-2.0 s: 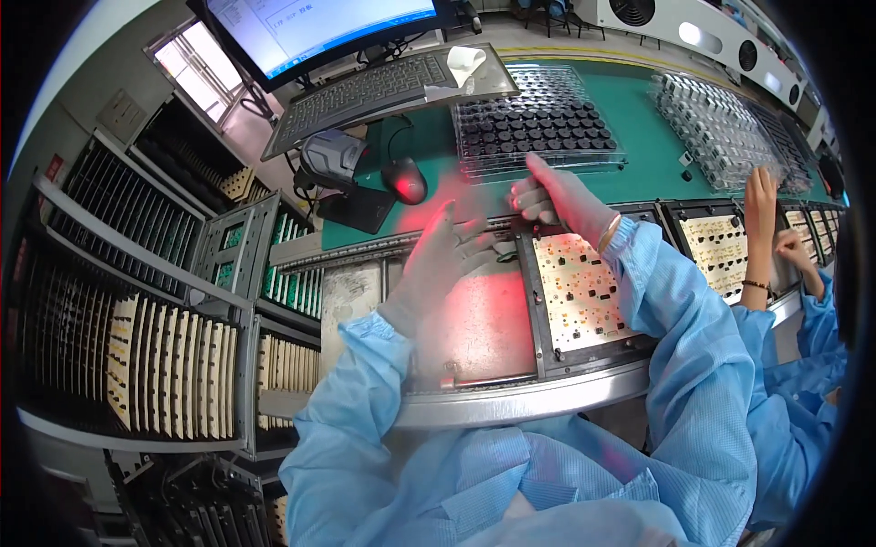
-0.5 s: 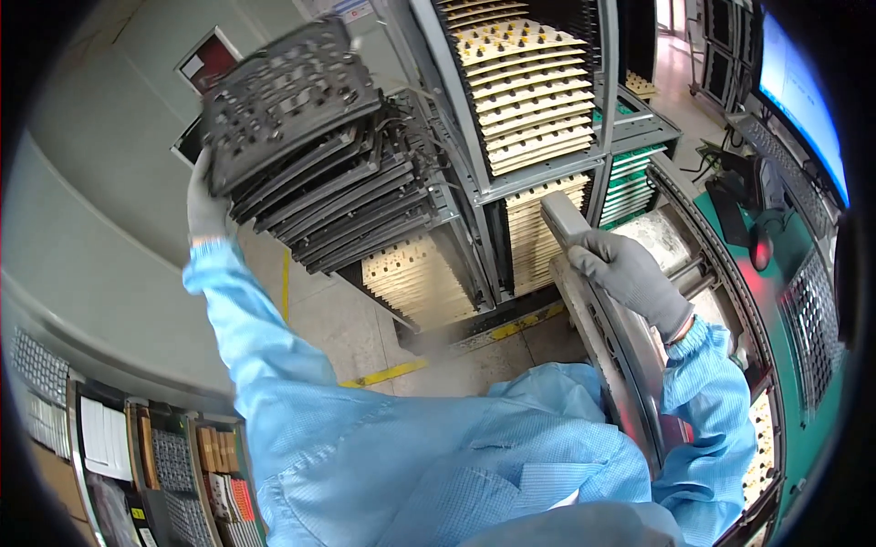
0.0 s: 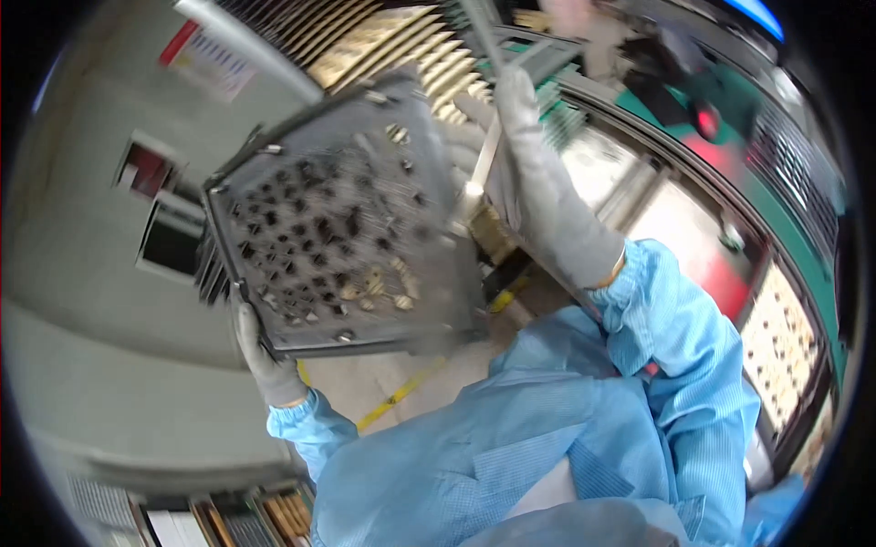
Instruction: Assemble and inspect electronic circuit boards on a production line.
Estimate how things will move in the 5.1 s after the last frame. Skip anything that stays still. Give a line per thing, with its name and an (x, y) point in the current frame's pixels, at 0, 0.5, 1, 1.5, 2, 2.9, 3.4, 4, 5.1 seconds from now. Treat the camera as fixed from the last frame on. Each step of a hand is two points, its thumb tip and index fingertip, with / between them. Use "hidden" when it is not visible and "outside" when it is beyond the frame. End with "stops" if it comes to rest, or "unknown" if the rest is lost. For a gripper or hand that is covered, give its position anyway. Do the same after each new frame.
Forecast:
black perforated carrier tray: (335, 219) (607, 222) (646, 234) (656, 246) (671, 230) (671, 230) (691, 264) (709, 277) (709, 277)
cream circuit board panel: (367, 49) (367, 49) (367, 49) (367, 49) (359, 47) (735, 193) (734, 169) (715, 265) (716, 269)
left hand: (261, 320)/(241, 294) (524, 163)/(533, 153) (584, 187)/(585, 167) (574, 148)/(572, 125) (371, 40)/(372, 43) (613, 207)/(629, 193) (637, 217)/(639, 212) (652, 273)/(683, 248) (649, 261)/(675, 249)
right hand: (478, 104)/(436, 115) (722, 218)/(704, 201) (742, 241)/(734, 220) (760, 248)/(757, 237) (705, 254)/(707, 221) (739, 249)/(716, 234) (745, 229)/(727, 208) (718, 334)/(704, 313) (706, 327)/(734, 303)

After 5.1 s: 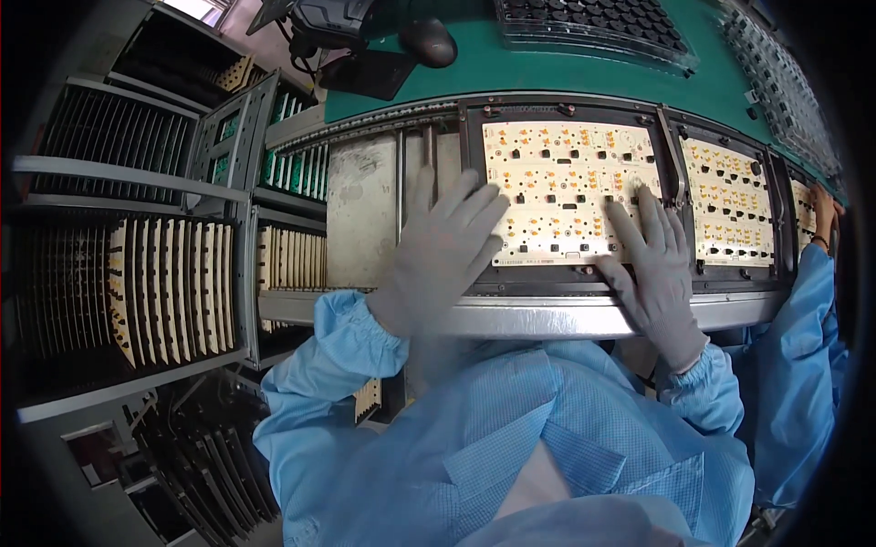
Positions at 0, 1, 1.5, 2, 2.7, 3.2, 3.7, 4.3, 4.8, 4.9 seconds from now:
black perforated carrier tray: (571, 194) (581, 194) (591, 197) (594, 198) (597, 199) (561, 193) (564, 191) (579, 180) (576, 190) (576, 190)
cream circuit board panel: (571, 193) (592, 194) (592, 194) (592, 194) (599, 193) (559, 188) (563, 187) (579, 178) (577, 189) (577, 189)
left hand: (490, 246)/(508, 210) (514, 107)/(505, 99) (508, 132)/(501, 98) (507, 154)/(506, 117) (518, 180)/(523, 135) (465, 169)/(483, 103) (481, 163)/(476, 92) (507, 148)/(501, 80) (500, 165)/(490, 94) (497, 167)/(484, 96)
right hand: (602, 261)/(618, 205) (649, 116)/(664, 122) (661, 262)/(684, 262) (653, 2)/outside (632, 1)/outside (656, 32)/(639, 12) (647, 149)/(609, 100) (658, 134)/(624, 79) (651, 135)/(618, 92) (653, 133)/(625, 92)

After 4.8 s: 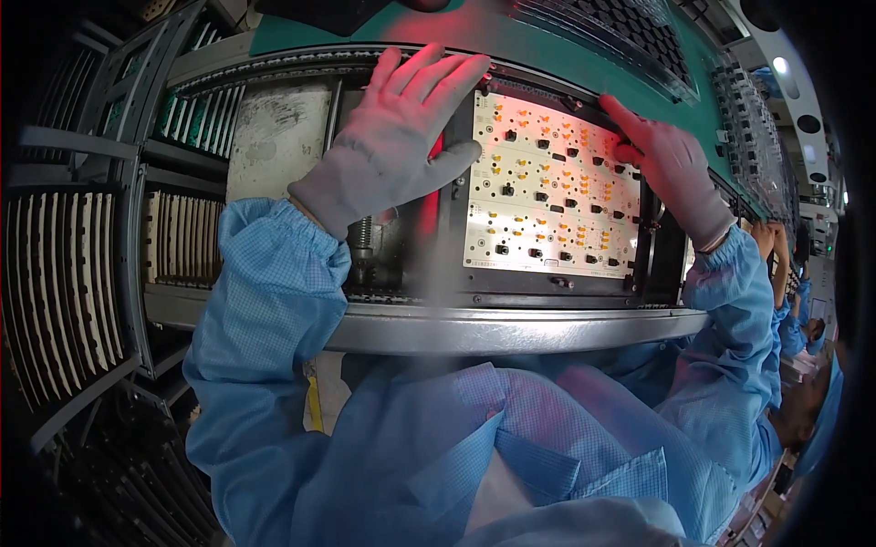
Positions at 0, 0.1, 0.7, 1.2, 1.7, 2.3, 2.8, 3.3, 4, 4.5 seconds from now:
round black buzzer: hidden hidden hidden hidden (675, 22) (629, 199) (637, 196) stops
left hand: (468, 146)/(486, 61) (463, 148)/(477, 62) (465, 169)/(483, 78) (460, 175)/(476, 85) (450, 173)/(464, 84) (434, 159)/(455, 78) (438, 158)/(437, 82) (438, 162)/(446, 69) (430, 161)/(438, 74) (420, 160)/(435, 70)
right hand: (626, 148)/(607, 97) (628, 146)/(612, 99) (649, 25)/(668, 29) (646, 25)/(653, 23) (662, 28)/(661, 28) (632, 216)/(624, 161) (638, 209)/(634, 151) (641, 208)/(638, 152) (647, 208)/(639, 176) (648, 210)/(637, 184)

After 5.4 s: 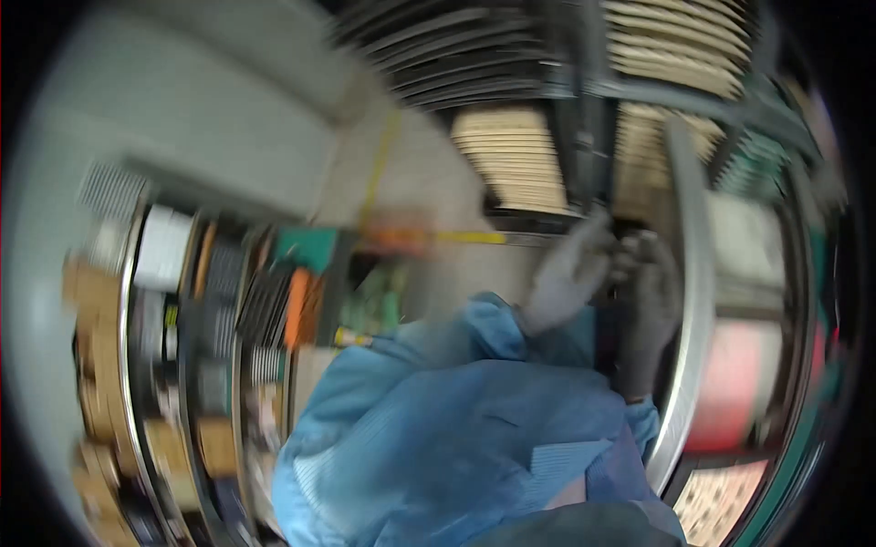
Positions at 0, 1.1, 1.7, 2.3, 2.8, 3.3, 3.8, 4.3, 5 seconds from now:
stack of black carrier trays: (267, 304) (268, 328) (270, 325) (207, 244) (314, 3) outside stops
black perforated carrier tray: hidden (278, 326) (286, 335) (201, 255) outside outside (702, 317) (733, 351) (727, 350)
left hand: (602, 266)/(601, 222) (259, 360)/(264, 354) (265, 372)/(271, 366) (199, 334)/(184, 322) (255, 27)/(276, 23) (185, 25)/(191, 5) (468, 91)/(532, 54) (750, 250)/(750, 233) (764, 274)/(758, 276)
right hand: (644, 267)/(639, 242) (367, 243)/(366, 243) (279, 282)/(282, 286) (200, 203)/(203, 194) outside unknown

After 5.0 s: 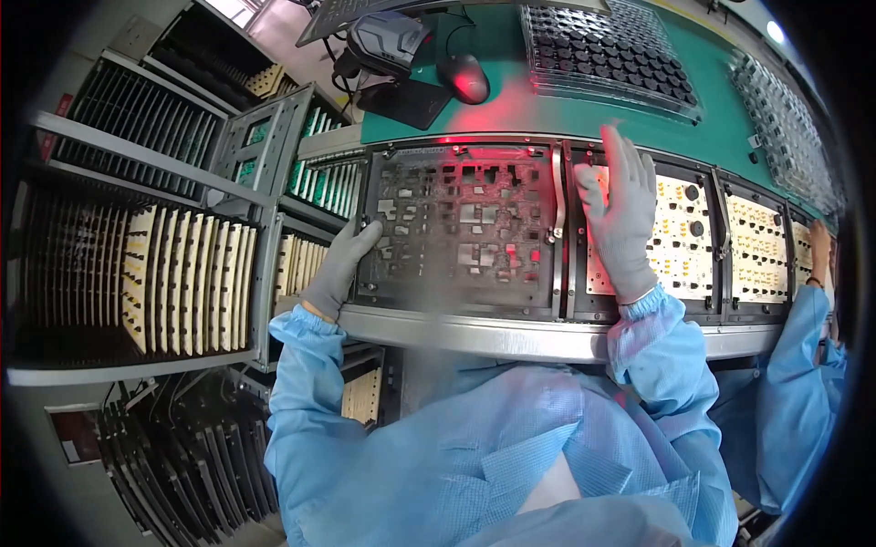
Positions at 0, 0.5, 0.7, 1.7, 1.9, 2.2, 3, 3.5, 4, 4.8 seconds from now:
black perforated carrier tray: (458, 228) (497, 216) (489, 211) (489, 211) (489, 211) (498, 228) (502, 225) (502, 225) (502, 225) (522, 225)
cream circuit board panel: (137, 276) (137, 276) (137, 276) (408, 219) (507, 190) (528, 127) (502, 236) (504, 223) (507, 222) (533, 225)
left hand: (377, 221)/(387, 214) (382, 209)/(355, 182) (278, 210)/(256, 199) (439, 281)/(434, 270) (491, 264)/(483, 252) (389, 194)/(379, 178) (462, 300)/(470, 271) (428, 291)/(435, 267) (416, 290)/(426, 284) (454, 235)/(457, 223)
right hand: (578, 168)/(609, 130) (624, 161)/(634, 125) (601, 157)/(612, 118) (515, 287)/(502, 251) (558, 236)/(524, 219) (582, 186)/(549, 174) (548, 280)/(515, 280) (589, 282)/(585, 246) (532, 280)/(537, 213) (593, 174)/(593, 151)

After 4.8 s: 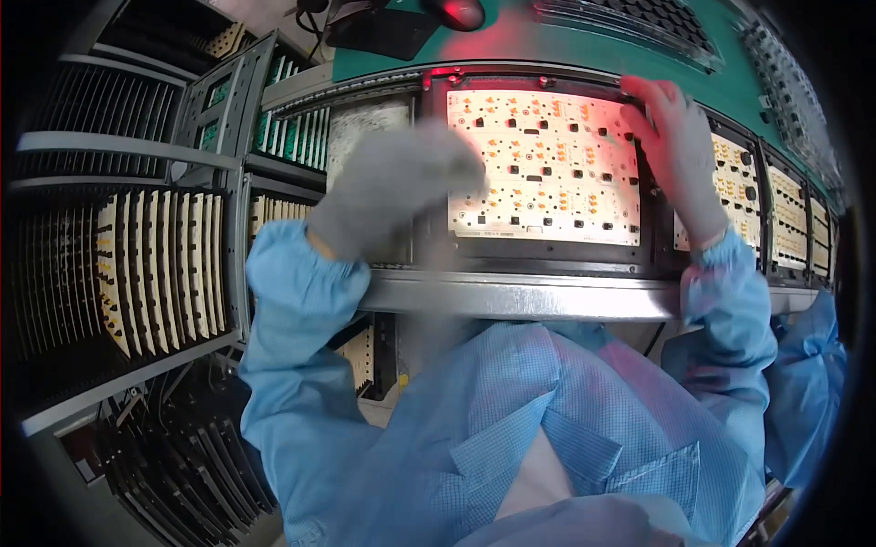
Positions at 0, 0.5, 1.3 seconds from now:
left hand: (461, 180)/(463, 165) (487, 71)/(466, 68) (474, 91)/(472, 65)
right hand: (624, 111)/(624, 85) (635, 91)/(638, 95) (670, 5)/(665, 1)

